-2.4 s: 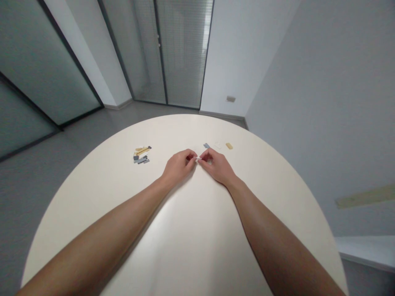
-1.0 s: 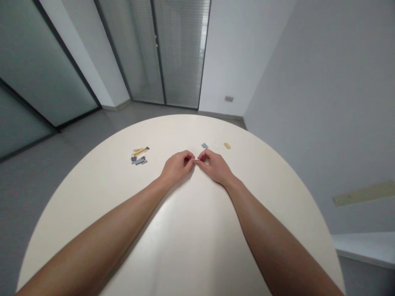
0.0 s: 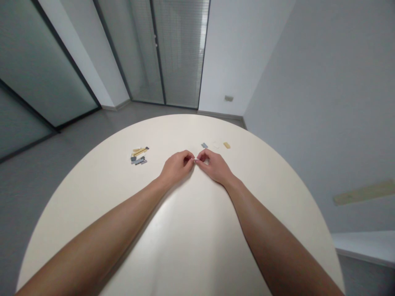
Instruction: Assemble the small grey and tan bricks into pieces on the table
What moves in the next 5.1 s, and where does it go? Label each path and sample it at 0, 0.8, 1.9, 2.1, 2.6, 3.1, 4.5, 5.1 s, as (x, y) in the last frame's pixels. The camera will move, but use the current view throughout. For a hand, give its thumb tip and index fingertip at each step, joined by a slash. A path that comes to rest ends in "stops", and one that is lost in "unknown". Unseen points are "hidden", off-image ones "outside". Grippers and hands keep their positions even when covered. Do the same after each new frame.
small white brick piece: (196, 160) (196, 160) (196, 159) (196, 160) (196, 159) (195, 159) (194, 158) (204, 153)
right hand: (197, 161)/(198, 160) (197, 161)/(198, 161) (197, 161)/(198, 161) (197, 161)/(198, 160) (196, 161)/(198, 160) (197, 160)/(197, 160) (197, 161)/(197, 161) (208, 154)/(207, 154)

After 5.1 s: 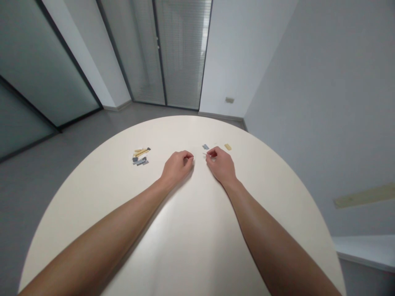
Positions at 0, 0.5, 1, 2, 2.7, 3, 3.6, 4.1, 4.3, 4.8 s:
small white brick piece: (205, 155) (211, 155) hidden hidden hidden hidden hidden (216, 149) stops
thin tan brick strip: (141, 151) (141, 151) (141, 151) (141, 151) hidden hidden (178, 154) (193, 157) stops
left hand: (192, 158)/(193, 159) (192, 159)/(194, 160) (192, 159)/(194, 160) (174, 156)/(173, 151) (148, 150)/(150, 149) (147, 150)/(152, 149) (182, 155)/(185, 150) (193, 155)/(193, 156) stops
right hand: (209, 156)/(208, 156) (215, 156)/(214, 156) (215, 157)/(216, 153) (213, 157)/(211, 154) (213, 157)/(212, 154) (213, 157)/(212, 155) (201, 158)/(198, 158) (197, 159)/(195, 159) (198, 158)/(195, 158) (199, 156)/(195, 158)

